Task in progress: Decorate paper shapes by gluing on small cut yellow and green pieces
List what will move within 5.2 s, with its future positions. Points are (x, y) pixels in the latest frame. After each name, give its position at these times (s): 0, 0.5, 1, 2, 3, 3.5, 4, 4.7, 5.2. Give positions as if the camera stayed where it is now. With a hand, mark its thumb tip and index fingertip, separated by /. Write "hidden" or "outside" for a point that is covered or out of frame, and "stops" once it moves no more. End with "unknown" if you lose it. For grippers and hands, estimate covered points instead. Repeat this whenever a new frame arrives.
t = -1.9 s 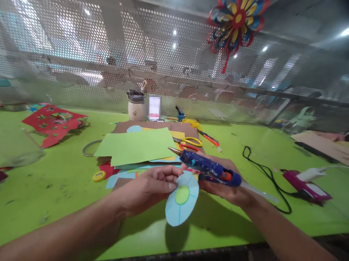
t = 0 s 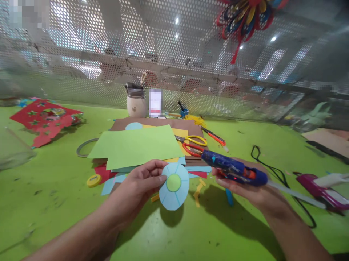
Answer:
blue hot glue gun: (233, 169) (222, 175) (230, 179) (215, 179) (203, 169) (211, 174) (216, 180) (213, 187) (212, 191)
round paper cutout, blue and red sides: (174, 186) (173, 182) (176, 190) (191, 224) (185, 206) (179, 213) stops
left hand: (171, 176)/(170, 169) (171, 173)/(168, 168) (172, 177)/(172, 171) (187, 207)/(189, 192) (186, 197)/(178, 199) (177, 203)/(169, 194) (170, 214)/(168, 221) (171, 218)/(171, 221) (175, 220)/(179, 218)
right hand: (219, 183)/(217, 173) (212, 184)/(204, 174) (214, 190)/(212, 180) (201, 198)/(195, 191) (195, 189)/(194, 181) (209, 190)/(204, 180) (217, 190)/(207, 184) (213, 197)/(209, 195) (214, 202)/(207, 193)

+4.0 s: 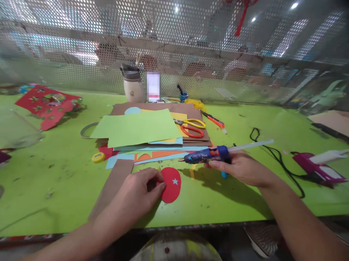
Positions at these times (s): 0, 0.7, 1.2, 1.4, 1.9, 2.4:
blue hot glue gun: (208, 156) (205, 162) (205, 166) stops
left hand: (165, 184)/(163, 190) (165, 186)/(166, 190) (169, 188)/(173, 187) (170, 192)/(174, 188) (173, 197)/(174, 189) (173, 197)/(174, 189)
right hand: (208, 164)/(200, 160) (205, 170)/(201, 170) (205, 174)/(201, 168) (205, 174)/(201, 171) (205, 173)/(203, 173) (205, 174)/(202, 173)

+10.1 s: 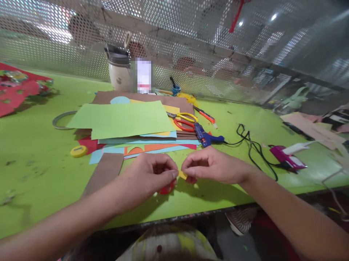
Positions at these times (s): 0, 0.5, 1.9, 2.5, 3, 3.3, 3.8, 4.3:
small yellow paper strips: (182, 175) (168, 162) (167, 160) (166, 154) (177, 164) (178, 160) (180, 161) (169, 154)
left hand: (182, 173)/(177, 181) (172, 162)/(164, 166) (170, 157)/(163, 159) (168, 155)/(166, 156) (178, 157)/(174, 159) (177, 158)/(177, 162) (183, 160)/(180, 168) (171, 153)/(171, 152)
right hand: (184, 176)/(185, 181) (196, 156)/(195, 158) (197, 157)/(193, 161) (198, 161)/(198, 163) (179, 172)/(188, 165) (173, 169)/(184, 160) (178, 167)/(179, 158) (190, 159)/(190, 163)

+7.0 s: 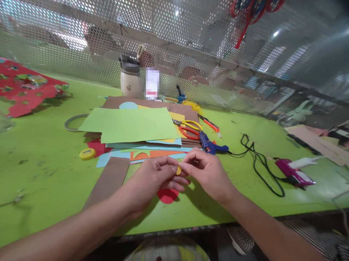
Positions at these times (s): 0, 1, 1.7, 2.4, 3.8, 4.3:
small yellow paper strips: (178, 170) (171, 156) (180, 166) (179, 182) (176, 170) (174, 173)
left hand: (182, 168)/(184, 172) (173, 159)/(171, 161) (186, 165)/(179, 166) (191, 176)/(186, 186) (179, 166)/(180, 174) (180, 167)/(179, 176)
right hand: (180, 164)/(184, 168) (191, 171)/(193, 177) (185, 172)/(183, 177) (185, 173)/(179, 174) (187, 166)/(190, 173) (178, 174)/(181, 179)

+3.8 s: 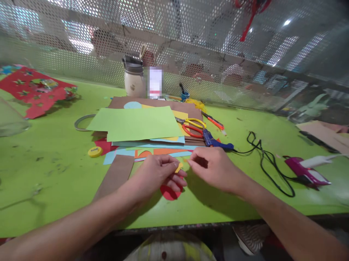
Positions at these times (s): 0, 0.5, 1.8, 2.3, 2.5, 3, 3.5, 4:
small yellow paper strips: (179, 167) (177, 170) (184, 165) (187, 171) (186, 171) (187, 165) (185, 161) (181, 159)
left hand: (182, 163)/(183, 171) (183, 164)/(181, 173) (185, 160)/(186, 164) (191, 169)/(186, 168) (191, 171)/(185, 169) (191, 167)/(187, 159) (186, 162)/(186, 154) (185, 160)/(183, 153)
right hand: (190, 163)/(193, 170) (181, 171)/(184, 176) (189, 160)/(190, 167) (191, 167)/(191, 171) (190, 169)/(189, 173) (192, 170)/(181, 160) (190, 168)/(178, 157) (179, 176)/(175, 154)

